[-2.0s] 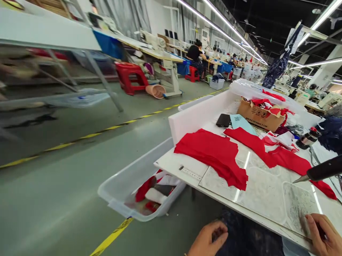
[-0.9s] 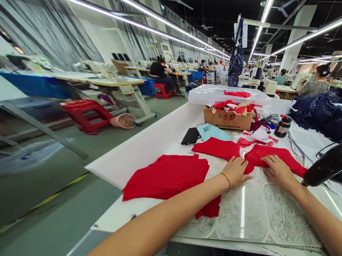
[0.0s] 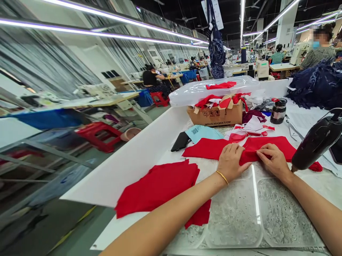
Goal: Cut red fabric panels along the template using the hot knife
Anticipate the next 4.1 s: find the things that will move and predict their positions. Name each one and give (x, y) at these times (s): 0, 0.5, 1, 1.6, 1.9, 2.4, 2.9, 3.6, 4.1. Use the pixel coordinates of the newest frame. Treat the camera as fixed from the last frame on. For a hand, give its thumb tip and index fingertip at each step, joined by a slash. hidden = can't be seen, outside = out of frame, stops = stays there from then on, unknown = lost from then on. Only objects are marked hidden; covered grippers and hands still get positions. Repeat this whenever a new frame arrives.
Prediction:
red fabric panel: (267, 149) (257, 162) (246, 187) (253, 187) (256, 191) (259, 197) stops
sheer red fabric panel: (208, 149) (208, 149) (208, 149) (208, 149) (208, 149) (208, 149) (208, 149) (216, 153) (220, 154)
left hand: (250, 161)/(244, 152) (240, 180)/(244, 182) (207, 234)/(230, 215) outside/(249, 213) (248, 250)/(251, 216) outside/(246, 223) outside/(239, 236) (244, 189)/(237, 186) (230, 164)/(229, 166)
right hand: (256, 151)/(254, 153) (257, 156)/(253, 156) (298, 193)/(292, 192) (320, 202)/(304, 198) (339, 215)/(317, 199) (325, 220)/(316, 199) (240, 172)/(236, 170) unknown

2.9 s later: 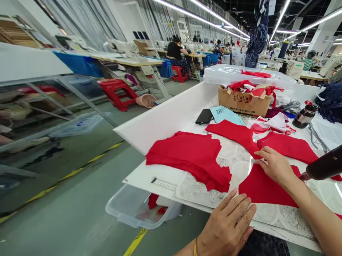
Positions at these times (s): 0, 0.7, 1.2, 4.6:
sheer red fabric panel: (235, 133) (238, 136) (241, 138) (273, 175)
left hand: (252, 225)/(257, 207) (263, 173)/(254, 169) (251, 149)/(250, 150) (237, 176)/(246, 176)

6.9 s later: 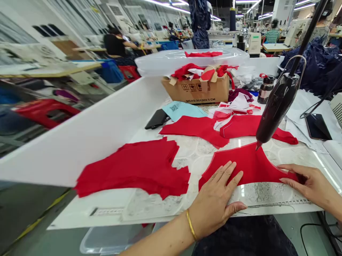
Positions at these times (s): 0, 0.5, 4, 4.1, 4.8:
black hot knife: (277, 107) (277, 107) hidden (299, 105) (255, 156)
left hand: (246, 208)/(243, 173) (242, 208)/(244, 174) (272, 192)/(264, 163) (270, 191)/(263, 163) (208, 178)/(214, 176)
right hand: (279, 176)/(275, 168) (301, 176)/(297, 164) unknown

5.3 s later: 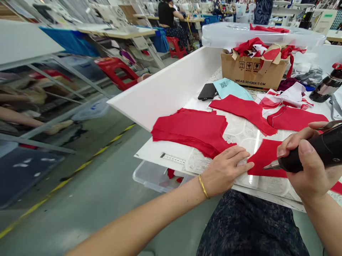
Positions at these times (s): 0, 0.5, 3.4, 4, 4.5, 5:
black hot knife: (313, 151) (292, 138) hidden (315, 115) outside outside
left hand: (236, 164)/(253, 165) (241, 169)/(252, 165) (300, 209)/(283, 167) (300, 205)/(285, 169) (290, 182)/(277, 155) (289, 179)/(277, 154)
right hand: (297, 139)/(309, 127) (268, 130)/(281, 123) unknown

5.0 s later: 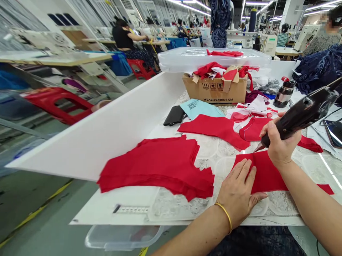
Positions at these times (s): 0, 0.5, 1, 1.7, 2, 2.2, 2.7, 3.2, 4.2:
black hot knife: (299, 115) (304, 117) (317, 115) (284, 172) (275, 174) (284, 176) (313, 174) (318, 173) outside
left hand: (268, 194)/(255, 168) (265, 193)/(253, 169) (263, 188)/(256, 163) (241, 171)/(243, 149) (243, 173)/(244, 151) (239, 173)/(245, 152) (244, 184)/(261, 171) (247, 187)/(268, 174) (263, 184)/(283, 176)
right hand: (269, 121)/(278, 119) (275, 118)/(285, 119) (287, 116)/(297, 118) (256, 173)/(263, 157) (248, 173)/(255, 158) (261, 172)/(267, 157) (277, 167)/(289, 154) (287, 165)/(298, 151) (323, 163)/(331, 149)

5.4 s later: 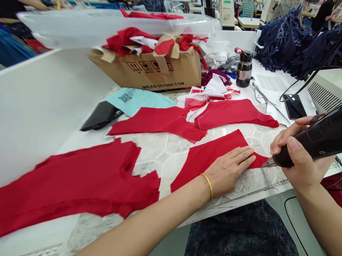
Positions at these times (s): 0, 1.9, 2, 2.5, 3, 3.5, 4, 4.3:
black hot knife: (313, 140) (292, 95) stops
red fabric panel: (216, 153) (173, 144) (146, 142) (130, 163) (79, 179) stops
sheer red fabric panel: (216, 153) (173, 142) (145, 139) (129, 161) (79, 177) stops
left hand: (235, 170)/(255, 159) (116, 137)/(118, 135) (53, 137)/(65, 133) (46, 193)/(61, 182) (120, 164)/(134, 157) (208, 133)/(210, 136) (218, 132)/(214, 129) (203, 127)/(209, 129)
right hand: (284, 136)/(294, 124) (206, 161)/(222, 155) (166, 156)/(190, 151) (182, 163)/(192, 161) (232, 126)/(226, 123) (230, 125)/(229, 129) (228, 124)/(226, 127) (232, 126)/(228, 123)

